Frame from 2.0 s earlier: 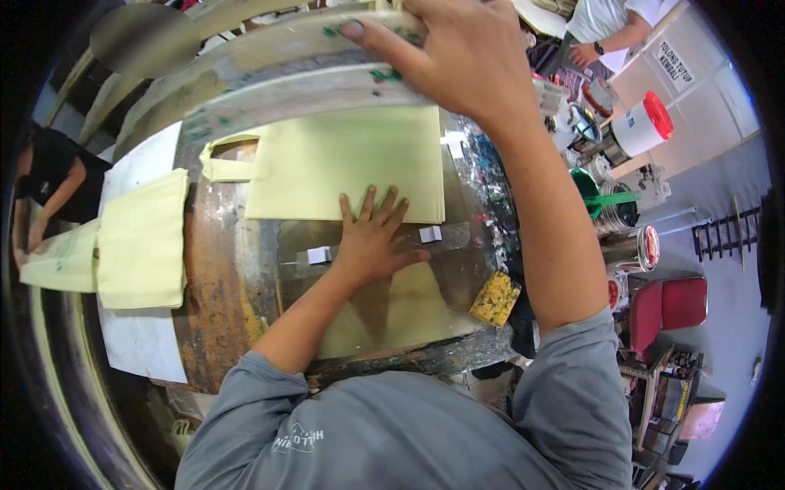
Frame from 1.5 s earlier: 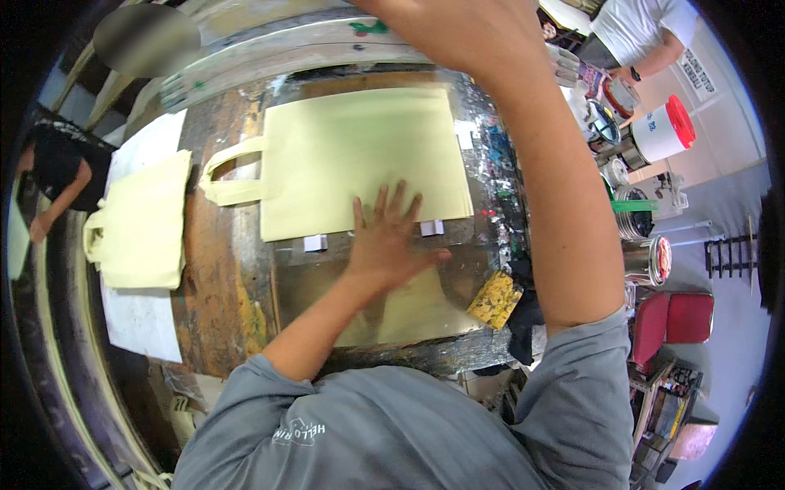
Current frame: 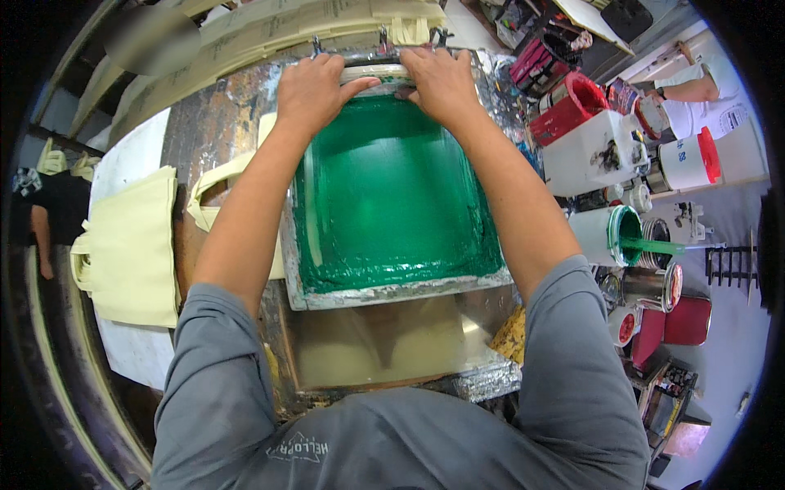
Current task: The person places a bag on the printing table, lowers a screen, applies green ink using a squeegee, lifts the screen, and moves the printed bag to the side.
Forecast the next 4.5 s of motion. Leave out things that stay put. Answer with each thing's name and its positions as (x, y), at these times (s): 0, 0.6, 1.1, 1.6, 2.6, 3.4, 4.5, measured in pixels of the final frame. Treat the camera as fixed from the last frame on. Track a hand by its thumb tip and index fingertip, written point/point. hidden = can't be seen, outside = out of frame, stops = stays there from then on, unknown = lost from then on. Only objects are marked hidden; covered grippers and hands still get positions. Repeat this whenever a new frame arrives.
screen printing frame with green ink: (395, 190) (395, 190) (393, 174) (349, 133) (364, 69) (391, 175) (394, 191)
wooden squeegee: (378, 78) (391, 246) (389, 255) (344, 58) outside (389, 182) (380, 86)
pale yellow tote bag: (267, 184) (267, 184) (267, 184) (371, 197) (149, 275) (149, 275) hidden
pale yellow tote bag: hidden hidden hidden hidden (374, 174) (269, 186) (269, 186)
left hand: (370, 86)/(334, 72) (390, 264)/(341, 254) (307, 288)/(263, 245) (283, 240)/(263, 240) (416, 303)/(398, 239) (341, 292)/(283, 245) (377, 98)/(335, 86)
right hand: (409, 92)/(406, 62) (426, 253)/(432, 228) (439, 270)/(439, 224) (413, 71)/(501, 35) outside/(499, 20) (443, 216)/(448, 174) (416, 100)/(408, 71)

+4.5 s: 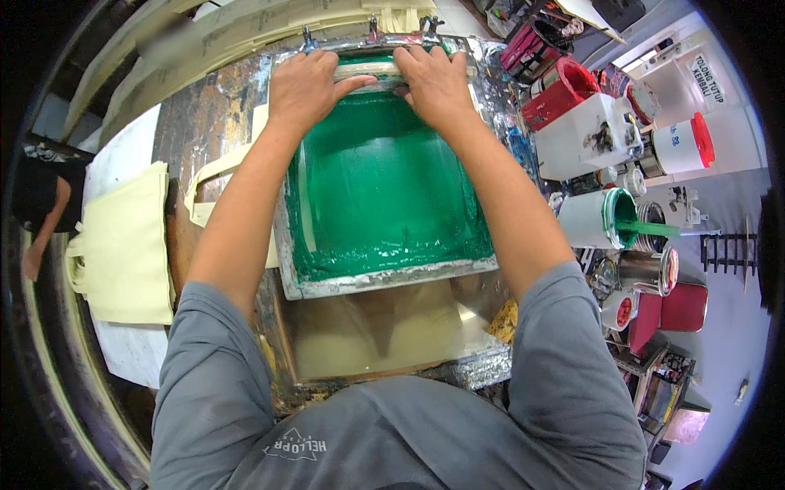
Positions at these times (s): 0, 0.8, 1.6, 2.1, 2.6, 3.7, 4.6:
screen printing frame with green ink: (386, 178) (385, 158) (321, 79) (360, 47) (352, 46) (302, 63) (399, 49)
wooden squeegee: (370, 73) (384, 252) (315, 7) outside outside outside outside
pale yellow tote bag: (255, 171) (255, 171) (363, 160) (154, 165) (145, 152) stops
pale yellow tote bag: hidden hidden hidden hidden (143, 249) (150, 221) (354, 149)
left hand: (368, 86)/(325, 75) (333, 282)/(287, 251) (264, 202)/(243, 196) (87, 221)/(72, 234) (183, 243)/(160, 247) (191, 229)/(186, 235) (468, 154)/(457, 144)
right hand: (407, 87)/(398, 59) (412, 268)/(421, 236) outside/(506, 20) outside outside outside outside

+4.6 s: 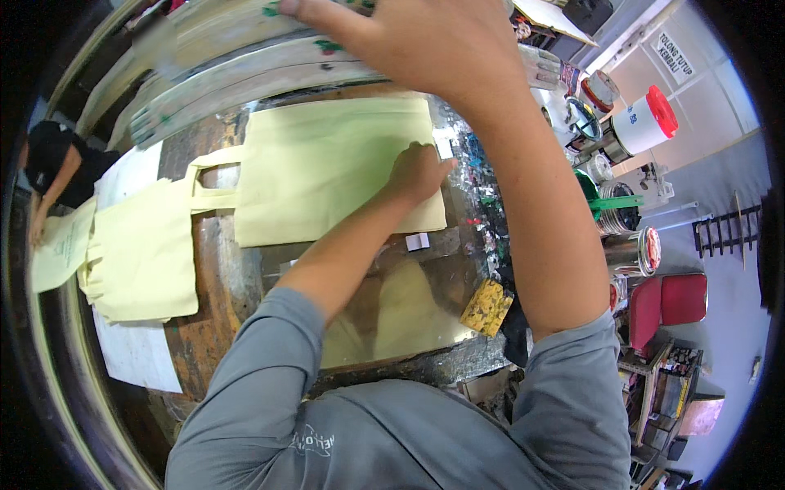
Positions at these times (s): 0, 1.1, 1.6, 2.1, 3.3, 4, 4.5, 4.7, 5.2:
screen printing frame with green ink: (300, 71) (255, 125) (263, 125) (332, 174) (342, 169) (342, 169) (331, 158) (316, 146) (280, 89)
wooden squeegee: (294, 18) hidden (294, 45) (354, 217) (337, 109) (351, 214) (353, 235) (330, 191) (279, 29)
pale yellow tote bag: (337, 169) (344, 182) (254, 191) (254, 191) (254, 191) (254, 191) (254, 191) (254, 191) (346, 175)
left hand: (435, 163)/(426, 155) (400, 208)/(387, 157) (308, 192)/(265, 157) (323, 280)/(266, 243) (340, 121)/(298, 113) (353, 245)/(311, 215) (308, 284)/(264, 245) (269, 244)/(228, 215) (259, 245)/(248, 249)
right hand: (278, 0)/(385, 23) (246, 27)/(347, 9) (321, 63)/(394, 40) (400, 232)/(396, 195) (374, 118)/(369, 96) (397, 224)/(386, 198) (372, 256)/(397, 222) (356, 203)/(397, 163) (302, 19)/(392, 19)

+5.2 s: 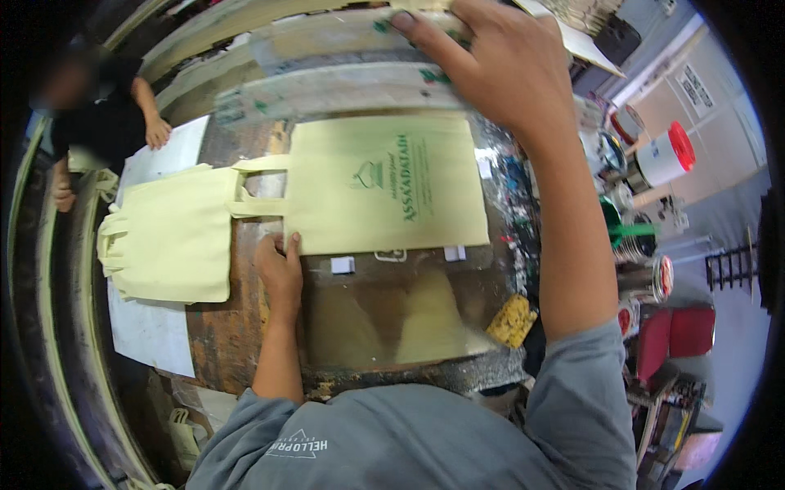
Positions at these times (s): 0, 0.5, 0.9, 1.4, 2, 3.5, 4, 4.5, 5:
screen printing frame with green ink: (362, 92) (375, 88) (338, 79) (349, 87) (392, 169) (400, 175) (400, 179) (379, 150) (388, 134)
wooden squeegee: (368, 37) (383, 35) (376, 36) (368, 38) (403, 216) (393, 193) (403, 254) (378, 118) (387, 81)
pale yellow tote bag: (386, 184) (322, 177) (162, 195) (162, 195) (162, 195) hidden hidden hidden hidden
pale yellow tote bag: hidden (430, 204) (379, 191) (382, 183) (299, 190) (299, 190) (299, 190) (299, 190) (389, 195)
left hand: (296, 241)/(284, 244) (176, 180)/(176, 179) (370, 269)/(346, 239) (421, 253)/(384, 196) (358, 280)/(313, 239) (384, 206)/(350, 193) (350, 284)/(308, 240) (298, 211)/(256, 183) (295, 222)/(289, 224)
right hand: (395, 32)/(466, 46) (403, 24)/(457, 26) (385, 4)/(454, 42) (406, 42)/(462, 40) (438, 236)/(448, 203) (430, 208)/(427, 183) (416, 277)/(433, 243) (420, 131)/(470, 114) (406, 70)/(469, 68)

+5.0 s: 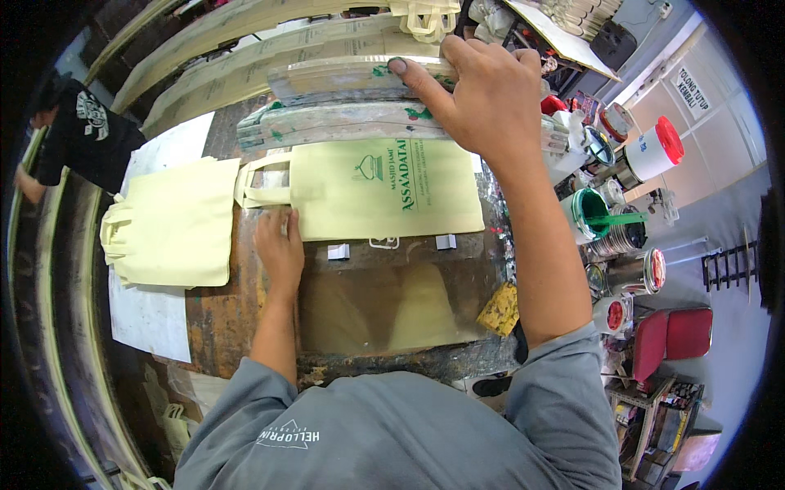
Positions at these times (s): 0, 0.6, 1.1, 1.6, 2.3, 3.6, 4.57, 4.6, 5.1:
screen printing frame with green ink: (380, 122) (365, 90) (393, 75) (347, 87) (383, 166) (390, 174) (353, 85) (349, 83) (391, 80)
wooden squeegee: (380, 76) (378, 44) (392, 28) (370, 34) (394, 205) (390, 233) (356, 45) (354, 39) (395, 36)
pale yellow tote bag: (384, 187) (350, 157) (200, 191) (200, 191) (200, 191) hidden hidden hidden hidden
pale yellow tote bag: hidden (357, 224) (387, 171) (372, 181) (300, 188) (300, 188) (382, 172) (378, 169) (188, 175)
left hand: (295, 211)/(289, 213) (241, 159)/(240, 161) (424, 284)/(414, 225) (401, 227)/(352, 170) (355, 278)/(304, 230) (385, 239)/(352, 230) (298, 204)/(284, 203) (292, 192)/(281, 193) (113, 207)/(108, 209)
right hand: (396, 66)/(453, 65) (397, 50)/(453, 49) (382, 9)/(449, 37) (409, 37)/(456, 35) (427, 216)/(430, 191) (425, 237)/(420, 214) (379, 29)/(445, 46) (383, 24)/(443, 32) (444, 31)/(477, 14)

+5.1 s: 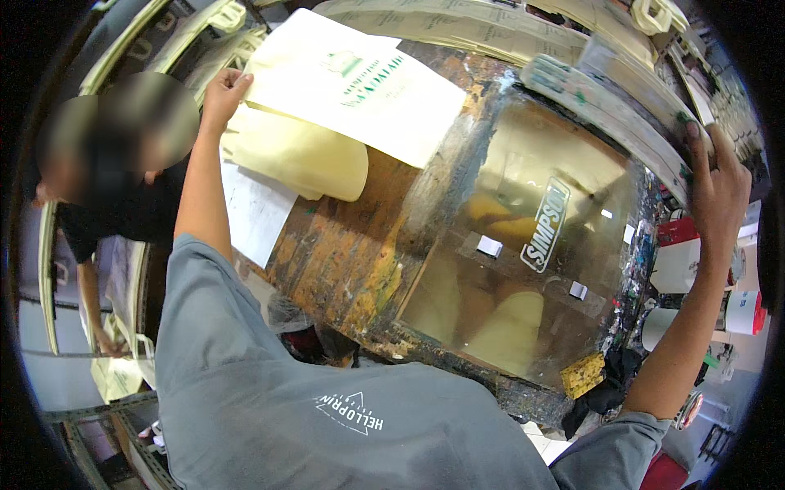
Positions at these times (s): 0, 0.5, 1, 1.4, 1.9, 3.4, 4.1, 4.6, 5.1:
screen printing frame with green ink: (611, 120) (607, 130) (602, 127) (593, 138) (608, 118) (579, 175) (556, 201) (559, 209) (559, 209)
wooden squeegee: (644, 92) (646, 104) (646, 106) (641, 122) (650, 97) (603, 181) (568, 185) (581, 129) (573, 160)
pale yellow tote bag: (356, 86) (452, 141) (498, 217) (507, 220) (507, 220) hidden hidden hidden hidden
pale yellow tote bag: hidden (301, 139) (301, 139) (313, 138) (350, 126) (520, 147) stops
left hand: (252, 77)/(244, 77) (337, 203)/(327, 167) (422, 165)/(414, 137) (360, 203)/(355, 189) (367, 176)/(387, 158) (537, 214)/(510, 151) (479, 275)/(458, 209) (565, 169)/(557, 100) (565, 167)/(544, 143)
right hand: (690, 125)/(708, 122) (684, 141)/(706, 137) (672, 136)/(693, 155) (664, 147)/(689, 165) (673, 121)/(692, 134) (617, 212)/(649, 196) (584, 209)/(599, 189) (594, 149)/(604, 127) (585, 185)/(598, 166)

